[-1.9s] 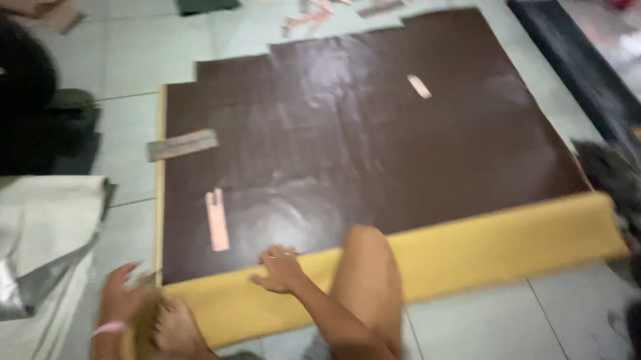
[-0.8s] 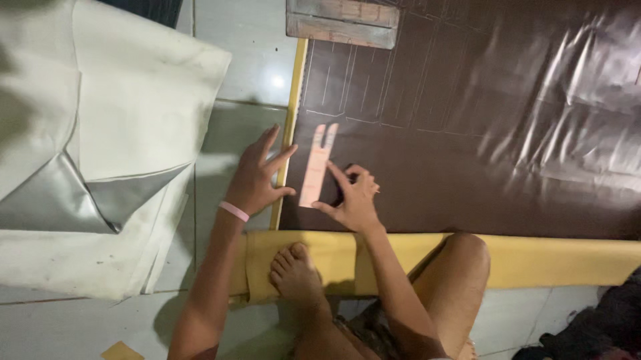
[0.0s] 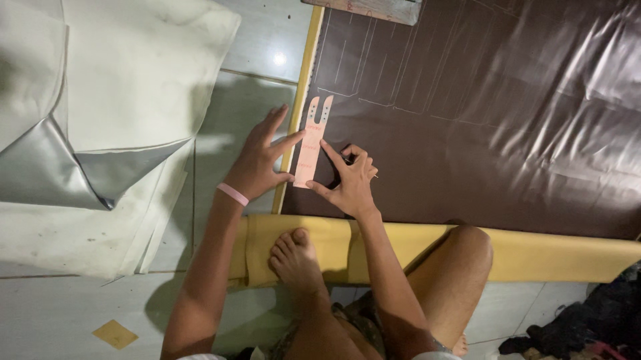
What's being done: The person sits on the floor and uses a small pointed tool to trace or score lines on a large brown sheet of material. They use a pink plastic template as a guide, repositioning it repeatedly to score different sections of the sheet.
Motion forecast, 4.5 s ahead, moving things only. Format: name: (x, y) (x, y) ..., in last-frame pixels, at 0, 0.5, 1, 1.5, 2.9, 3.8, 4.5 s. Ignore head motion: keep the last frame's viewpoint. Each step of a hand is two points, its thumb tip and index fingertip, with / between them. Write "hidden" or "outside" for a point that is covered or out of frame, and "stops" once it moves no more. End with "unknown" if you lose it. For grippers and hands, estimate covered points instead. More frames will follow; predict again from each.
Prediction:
small pointed scoring tool: (372, 173) (373, 173) (372, 173) (371, 174) (332, 103) (345, 107) (320, 207)
left hand: (294, 182)/(306, 130) (295, 181)/(305, 131) (295, 183)/(303, 131) (294, 183)/(300, 133) (325, 152)/(320, 137) (313, 144)/(325, 121) (308, 142)/(322, 117)
right hand: (306, 189)/(324, 146) (306, 188)/(325, 145) (305, 189)/(323, 146) (304, 188)/(322, 146) (350, 112)/(336, 102) (361, 115)/(351, 105) (327, 212)/(323, 207)

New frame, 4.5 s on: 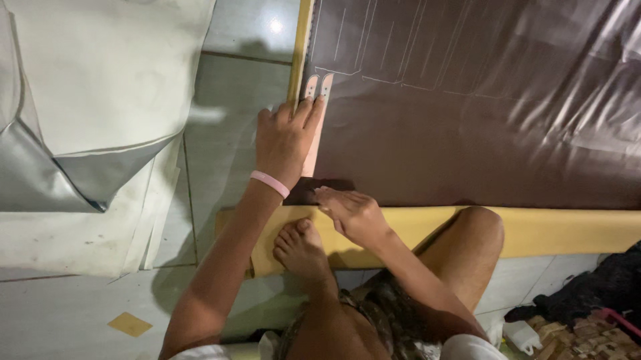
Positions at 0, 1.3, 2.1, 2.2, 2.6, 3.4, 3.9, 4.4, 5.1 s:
pink notched template: (314, 127) (317, 118) (313, 121) (313, 122) (296, 117) (342, 126) (339, 127) (338, 126) (332, 124)
small pointed scoring tool: (319, 193) (342, 90) (329, 86) (328, 85) (414, 123) (394, 154) (392, 154) (391, 155) (323, 166)
left hand: (305, 124)/(319, 97) (308, 132)/(319, 108) (308, 137)/(320, 127) (307, 138)/(319, 127) (310, 135)/(289, 115) (324, 162)/(335, 112) (322, 164)/(332, 116) (320, 164)/(333, 116) (319, 165)/(339, 136)
right hand: (327, 198)/(322, 193) (361, 92)/(354, 88) (340, 88)/(332, 86) (339, 87)/(331, 84) (427, 139)/(412, 134) (334, 171)/(354, 133) (332, 172)/(350, 134) (331, 170)/(349, 133) (342, 167)/(330, 159)

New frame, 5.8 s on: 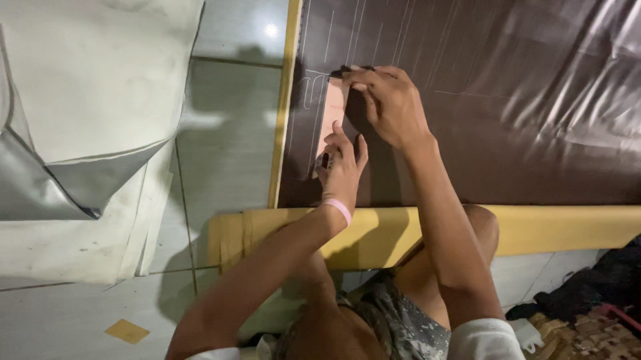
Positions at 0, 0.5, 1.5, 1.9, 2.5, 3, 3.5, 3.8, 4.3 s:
small pointed scoring tool: (344, 79) (367, 91) (327, 186) (341, 165) (340, 172) (342, 163) (332, 173) (333, 164) (336, 163)
left hand: (315, 166)/(357, 133) (330, 158)/(332, 154) (321, 154)/(324, 155) (321, 154)/(329, 149) (323, 152)/(328, 149) (323, 153)/(329, 148) (319, 161)/(329, 149) (319, 164)/(327, 151) (319, 158)/(328, 150)
right hand: (364, 90)/(352, 81) (382, 107)/(374, 96) (344, 201)/(333, 192) (351, 178)/(340, 167) (357, 184)/(348, 176) (360, 173)/(350, 166) (344, 181)/(338, 173) (346, 172)/(337, 167) (350, 173)/(343, 166)

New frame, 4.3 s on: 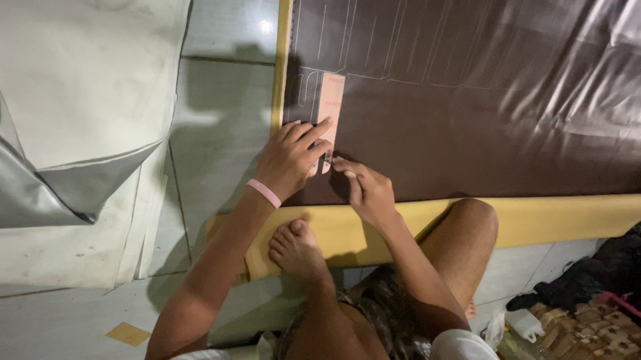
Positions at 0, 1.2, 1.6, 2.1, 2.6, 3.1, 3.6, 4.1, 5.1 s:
pink notched template: (327, 122) (328, 122) (278, 103) (367, 139) (371, 125) (368, 123) (367, 122) (368, 121) (351, 122)
small pointed scoring tool: (333, 163) (330, 178) (366, 177) (417, 173) (424, 146) (422, 145) (421, 144) (421, 144) (347, 167)
left hand: (315, 158)/(324, 150) (312, 152)/(325, 148) (293, 141)/(294, 132) (363, 191)/(369, 187) (348, 160)/(356, 122) (351, 164)/(362, 120) (347, 149)/(361, 122) (350, 155)/(359, 121) (372, 168)/(357, 158)
right hand: (348, 172)/(340, 166) (345, 191)/(337, 186) (379, 186)/(373, 181) (420, 177)/(420, 169) (363, 175)/(381, 132) (360, 172)/(378, 130) (360, 172)/(377, 129) (359, 171)/(377, 128) (365, 180)/(349, 173)

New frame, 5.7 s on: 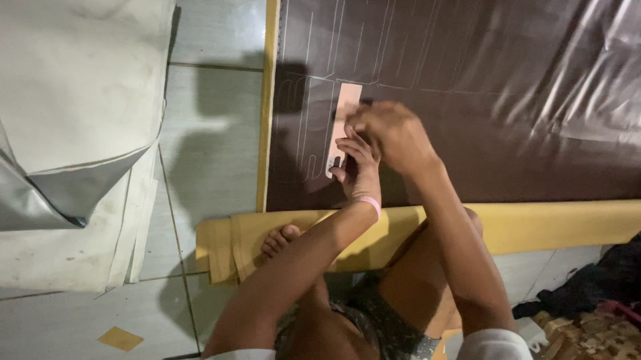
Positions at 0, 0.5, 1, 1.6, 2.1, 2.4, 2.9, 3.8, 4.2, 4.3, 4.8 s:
pink notched template: (342, 128) (344, 124) (337, 122) (339, 124) (338, 123) (339, 124) (339, 125) (338, 126) (335, 127) (327, 126) (361, 128)
small pointed scoring tool: (352, 122) (370, 83) (352, 170) (343, 179) (344, 182) (349, 182) (353, 168) (340, 166) (340, 162) (347, 165) (401, 155)
left hand: (327, 163)/(349, 134) (341, 161)/(362, 134) (325, 151)/(331, 147) (324, 154)/(332, 148) (325, 156)/(333, 149) (325, 154)/(333, 149) (327, 154)/(333, 151) (328, 163)/(331, 152) (323, 162)/(339, 144) (319, 150)/(333, 140) (366, 135)/(347, 118)
right hand: (367, 132)/(354, 125) (390, 93)/(381, 84) (365, 183)/(354, 164) (360, 188)/(346, 178) (355, 199)/(353, 190) (367, 194)/(358, 184) (371, 176)/(362, 169) (355, 172)/(346, 166) (357, 169)/(347, 165) (368, 170)/(357, 167) (405, 158)/(405, 154)

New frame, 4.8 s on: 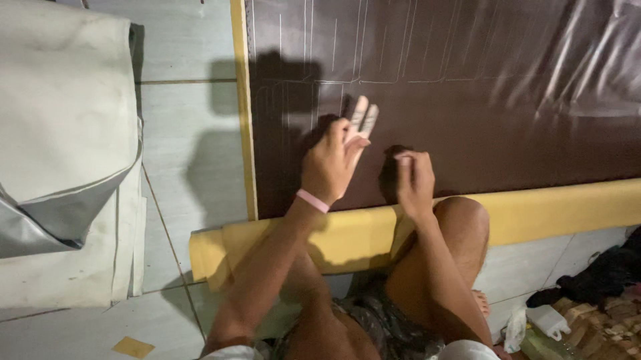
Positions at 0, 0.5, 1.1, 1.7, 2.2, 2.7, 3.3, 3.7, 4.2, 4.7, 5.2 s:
small pointed scoring tool: (400, 158) (410, 161) (409, 158) (408, 160) (409, 160) (343, 181) (362, 88) (369, 97) (376, 89) (370, 144) (351, 183)
left hand: (362, 139)/(342, 123) (343, 170)/(352, 123) (344, 171)/(353, 122) (344, 172)/(352, 122) (344, 158)/(351, 124) (350, 183)/(357, 166) (352, 157)/(358, 138) (350, 143)/(353, 122) (347, 136)/(359, 103) (344, 132)/(357, 98) (343, 133)/(356, 96)
right hand: (404, 161)/(403, 156) (353, 182)/(373, 141) (350, 180)/(371, 140) (349, 181)/(369, 140) (351, 181)/(371, 141) (362, 188)/(348, 185) (382, 100)/(369, 92) (384, 112)/(372, 99) (396, 97)/(386, 89) (382, 160)/(370, 138) (371, 199)/(357, 189)

